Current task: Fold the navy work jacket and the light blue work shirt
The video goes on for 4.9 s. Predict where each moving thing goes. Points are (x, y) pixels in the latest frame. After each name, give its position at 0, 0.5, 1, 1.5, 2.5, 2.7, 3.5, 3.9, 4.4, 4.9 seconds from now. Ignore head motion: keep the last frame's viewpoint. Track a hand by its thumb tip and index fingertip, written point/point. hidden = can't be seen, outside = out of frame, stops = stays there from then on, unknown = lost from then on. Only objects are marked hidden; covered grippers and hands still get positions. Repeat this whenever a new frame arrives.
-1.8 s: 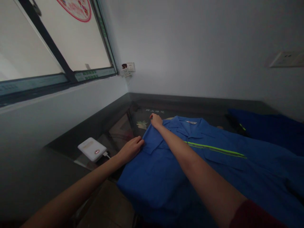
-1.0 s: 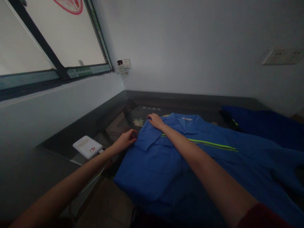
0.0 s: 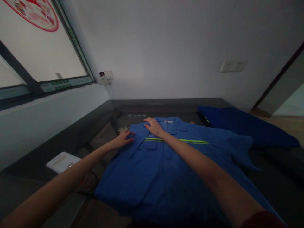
light blue work shirt with reflective stripe: (171, 170) (171, 168) (170, 168) (168, 163) (173, 159) (173, 159) (176, 163) (184, 164) (174, 164) (176, 164)
left hand: (133, 139)/(135, 134) (135, 126)/(134, 126) (135, 126)/(134, 126) (137, 123)/(135, 121) (154, 117)/(152, 113) (179, 119)/(179, 116) (214, 136)/(209, 128) (212, 118)/(210, 121) (210, 141)/(216, 133) (213, 131)/(215, 129)
right hand: (145, 125)/(144, 121) (189, 125)/(188, 122) (191, 124)/(190, 122) (191, 118)/(188, 118) (205, 118)/(201, 117) (236, 135)/(229, 134) (224, 146)/(224, 141) (223, 138)/(218, 122) (202, 145)/(193, 140) (204, 149)/(196, 142)

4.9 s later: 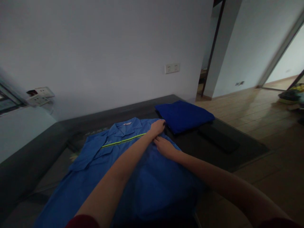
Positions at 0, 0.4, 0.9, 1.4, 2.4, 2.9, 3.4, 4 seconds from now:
left hand: (164, 125)/(166, 123) (142, 126)/(143, 122) (156, 120)/(154, 121) (157, 119)/(157, 119) (160, 119)/(161, 119) (165, 128)/(164, 125) (165, 126)/(164, 123) (161, 120)/(159, 120)
right hand: (157, 144)/(151, 141) (167, 138)/(161, 132) (166, 137)/(164, 136) (167, 133)/(164, 132) (169, 138)/(166, 139) (173, 141)/(171, 137) (169, 136)/(165, 134) (167, 135)/(165, 135)

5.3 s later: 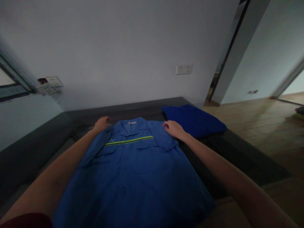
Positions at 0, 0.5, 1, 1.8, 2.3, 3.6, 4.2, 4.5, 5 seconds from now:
light blue work shirt with reflective stripe: (128, 170) (130, 168) (129, 167) (131, 162) (131, 151) (132, 146) (129, 148) stops
left hand: (109, 123)/(111, 120) (101, 134)/(107, 128) (105, 132)/(106, 131) (104, 128)/(106, 124) (107, 120)/(107, 118) (127, 116)/(128, 113) (164, 117)/(164, 113) stops
right hand: (167, 128)/(163, 127) (158, 128)/(155, 122) (157, 127)/(157, 125) (157, 118)/(154, 116) (153, 110)/(151, 110) (160, 119)/(158, 113) (164, 131)/(163, 126) (170, 122)/(165, 118) (166, 121)/(163, 121)

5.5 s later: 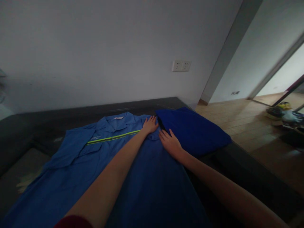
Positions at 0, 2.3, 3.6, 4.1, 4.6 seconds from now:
light blue work shirt with reflective stripe: (112, 171) outside (107, 223) outside outside
right hand: (163, 140)/(158, 135) outside/(206, 219) unknown

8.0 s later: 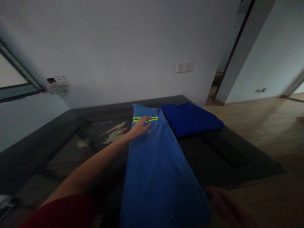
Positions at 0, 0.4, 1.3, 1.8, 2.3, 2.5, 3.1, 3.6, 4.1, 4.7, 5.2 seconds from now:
light blue work shirt with reflective stripe: (157, 159) (154, 162) (144, 165) (141, 166) (145, 158) (146, 156) (147, 157) (139, 162) (143, 164) (137, 170) (137, 176)
left hand: (150, 124)/(152, 121) (118, 188)/(115, 197) (99, 214)/(108, 177) outside/(101, 216) (165, 177)/(172, 164) (173, 179)/(180, 165) (171, 178)/(180, 167) outside/(111, 217) (108, 211)/(124, 210) (92, 224)/(111, 200) unknown

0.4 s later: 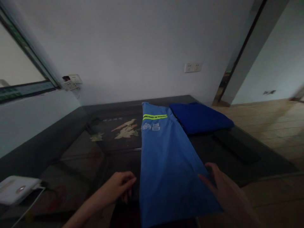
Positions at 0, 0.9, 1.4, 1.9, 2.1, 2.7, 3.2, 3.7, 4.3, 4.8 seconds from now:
light blue work shirt with reflective stripe: (167, 155) (160, 156) (157, 157) (157, 152) (158, 150) (159, 151) (156, 153) (158, 156) (156, 160) (158, 164)
left hand: (138, 175)/(134, 184) (126, 194)/(127, 166) (116, 208)/(124, 199) (181, 168)/(186, 157) (187, 171)/(193, 158) (186, 169)/(193, 160) (118, 214)/(136, 198) (129, 196)/(145, 194) (121, 202)/(135, 184) unknown
right hand: (200, 173)/(204, 167) (195, 189)/(190, 186) (198, 197)/(195, 200) (176, 120)/(179, 119) (175, 121)/(176, 120) (161, 124)/(162, 120) (190, 169)/(177, 161) (199, 183)/(183, 173) (194, 195)/(181, 185) unknown

